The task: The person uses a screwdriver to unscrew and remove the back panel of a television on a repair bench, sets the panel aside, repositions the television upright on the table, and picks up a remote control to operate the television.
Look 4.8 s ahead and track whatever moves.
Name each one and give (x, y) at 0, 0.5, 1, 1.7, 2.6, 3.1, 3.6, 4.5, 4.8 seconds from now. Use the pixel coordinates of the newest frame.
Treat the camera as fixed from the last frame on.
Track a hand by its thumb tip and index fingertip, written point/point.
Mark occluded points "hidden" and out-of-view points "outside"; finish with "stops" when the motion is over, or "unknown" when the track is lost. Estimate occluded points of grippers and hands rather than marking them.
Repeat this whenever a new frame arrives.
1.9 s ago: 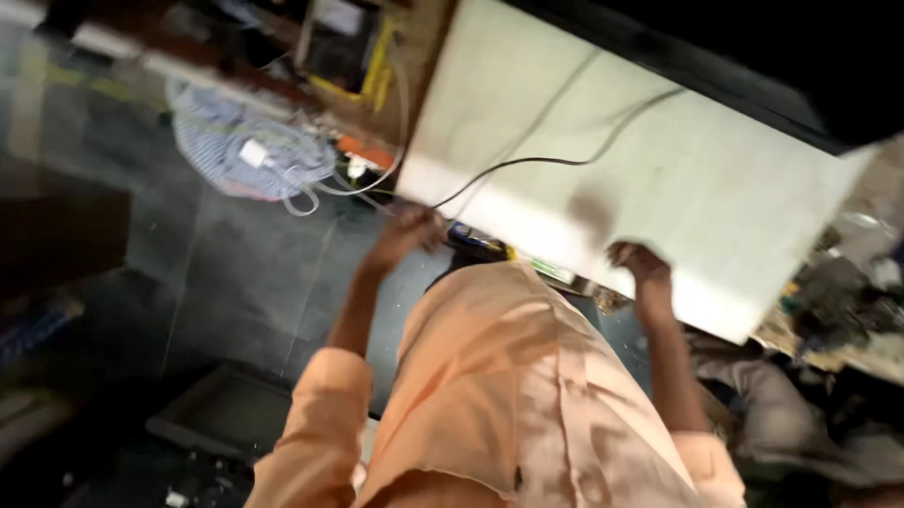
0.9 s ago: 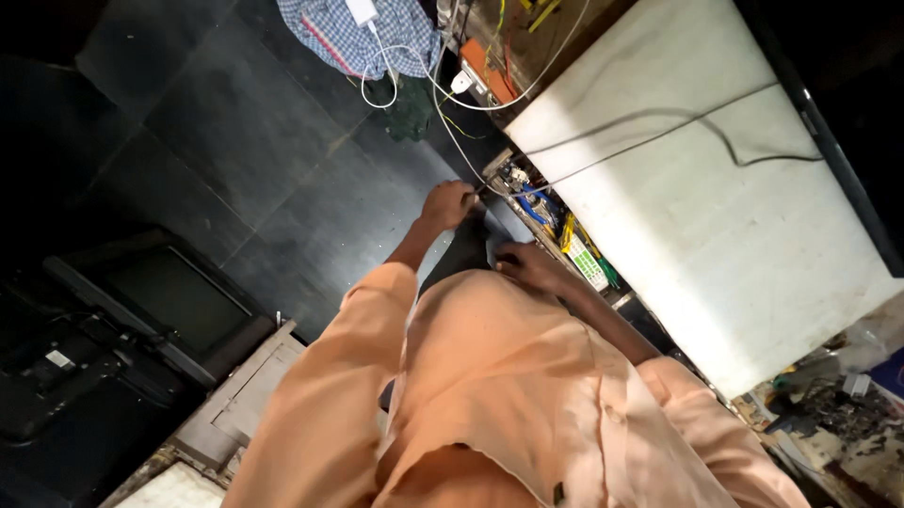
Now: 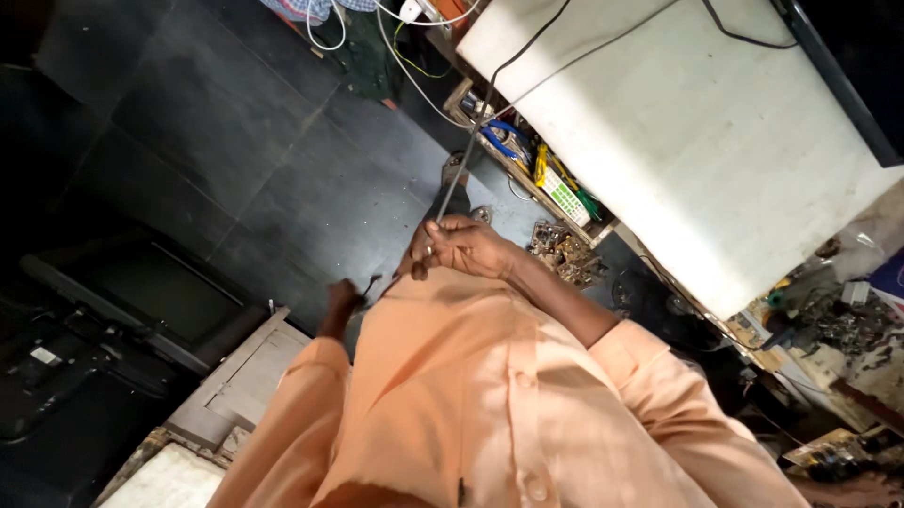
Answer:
black power cord: (476, 127) (505, 174) (503, 149) (521, 119) (511, 118) (504, 118) (502, 123) (512, 87) (512, 87)
wooden tool drawer: (531, 162) (531, 162) (531, 162) (531, 162) (531, 162) (531, 162) (531, 162) (516, 172) (511, 173)
left hand: (372, 289)/(357, 266) (208, 347)/(207, 351) (306, 106)/(305, 97) (435, 35)/(435, 23) (427, 39)/(430, 34) (417, 18)/outside (424, 24)/(425, 22) (475, 147)/(486, 135) (466, 186)/(490, 160)
right hand: (433, 224)/(422, 254) (468, 241)/(459, 258) (441, 219)/(443, 219) (509, 265)/(510, 256) (491, 271)/(493, 261) (490, 254)/(489, 245) (483, 283)/(482, 270) (502, 194)/(540, 162) (496, 212)/(526, 176)

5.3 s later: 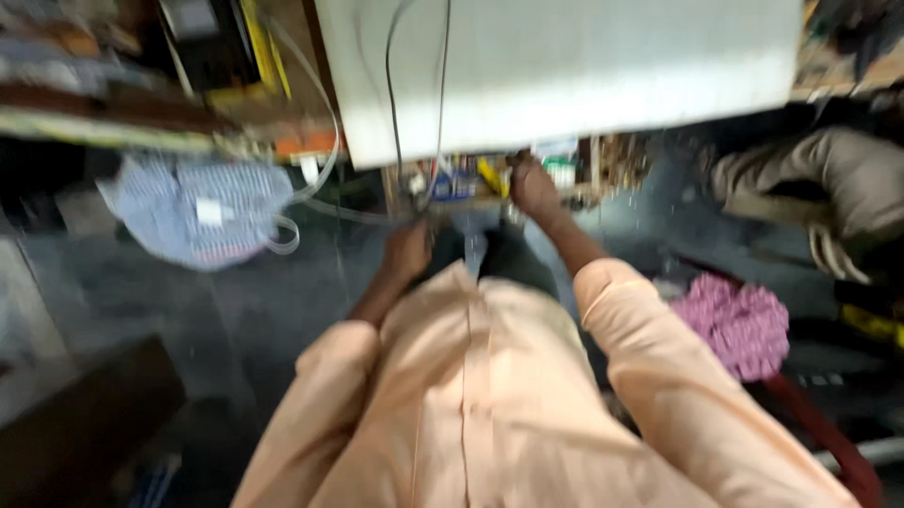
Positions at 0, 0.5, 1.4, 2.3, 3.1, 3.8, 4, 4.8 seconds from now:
black remote control: hidden hidden (550, 187) (631, 167) (644, 157) (652, 148) (650, 146) (646, 138)
left hand: (435, 235)/(434, 216) (452, 254)/(456, 229) (514, 180)/(511, 156) (630, 177)/(611, 140) (641, 192)/(633, 177) (649, 184)/(641, 173) (645, 182)/(637, 171) (636, 174)/(629, 161)
right hand: (504, 175)/(496, 160) (508, 169)/(510, 147) (598, 207)/(603, 190) (653, 107)/(635, 120) (677, 96)/(648, 99) (688, 86)/(656, 90) (687, 83)/(655, 87) (690, 74)/(657, 77)

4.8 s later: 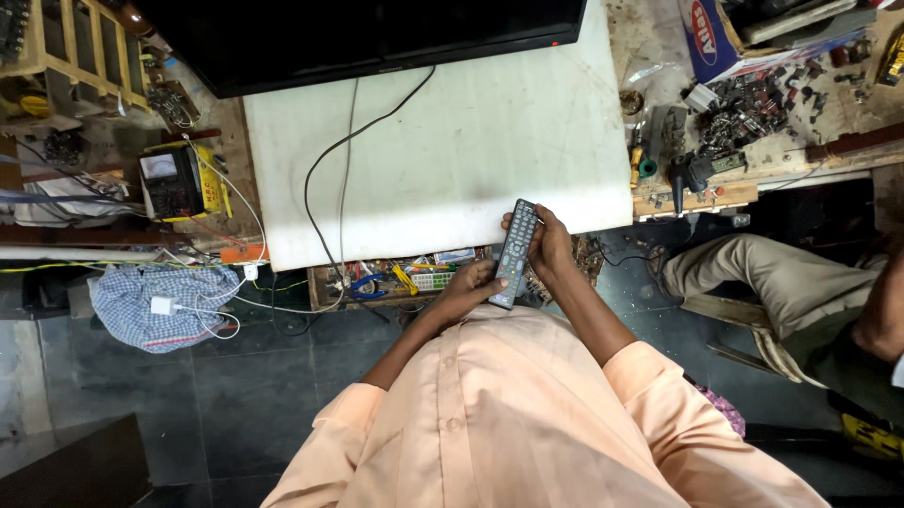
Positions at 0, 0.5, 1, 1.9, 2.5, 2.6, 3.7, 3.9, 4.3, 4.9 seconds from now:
black remote control: (514, 254) (513, 261) (515, 260) (543, 215) (544, 216) (545, 217) (548, 214) (541, 211) (475, 237) (464, 264)
left hand: (506, 285)/(508, 272) (504, 301)/(508, 291) (506, 303)/(508, 293) (423, 326)/(421, 324) (419, 329)/(417, 327) (417, 331)/(417, 327) (422, 328)/(423, 323) (440, 315)/(439, 312) (492, 274)/(481, 258) (479, 306)/(466, 291)
right hand: (539, 204)/(515, 206) (538, 209)/(513, 213) (534, 207)/(509, 218) (556, 160)/(536, 171) (555, 160)/(536, 170) (556, 161)/(535, 172) (562, 153)/(538, 168) (564, 147)/(538, 161) (487, 175)/(460, 194) (478, 207)/(458, 226)

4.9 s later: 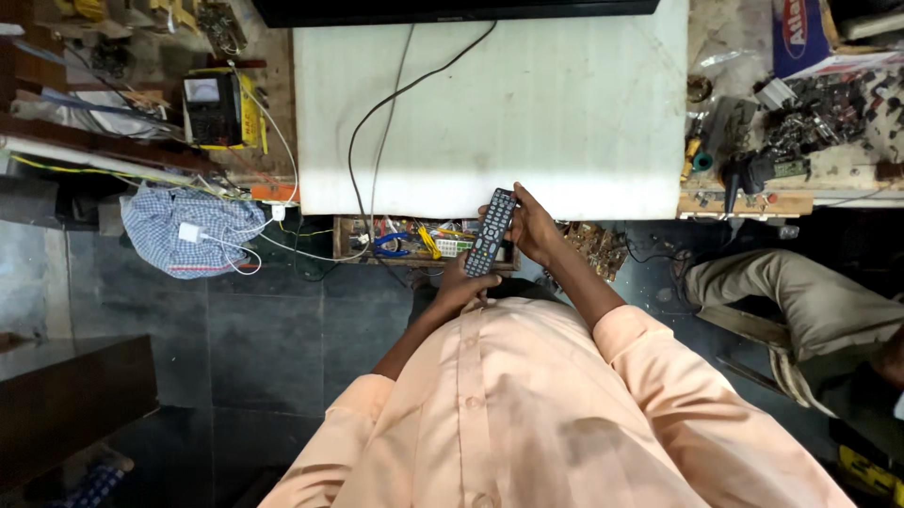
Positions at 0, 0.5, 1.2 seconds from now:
black remote control: (490, 234) (495, 234) (498, 209)
left hand: (498, 279)/(488, 263) (501, 281)/(491, 260) (505, 253)/(504, 245)
right hand: (515, 178)/(491, 195) (558, 165)/(528, 172) (537, 164)/(500, 176)

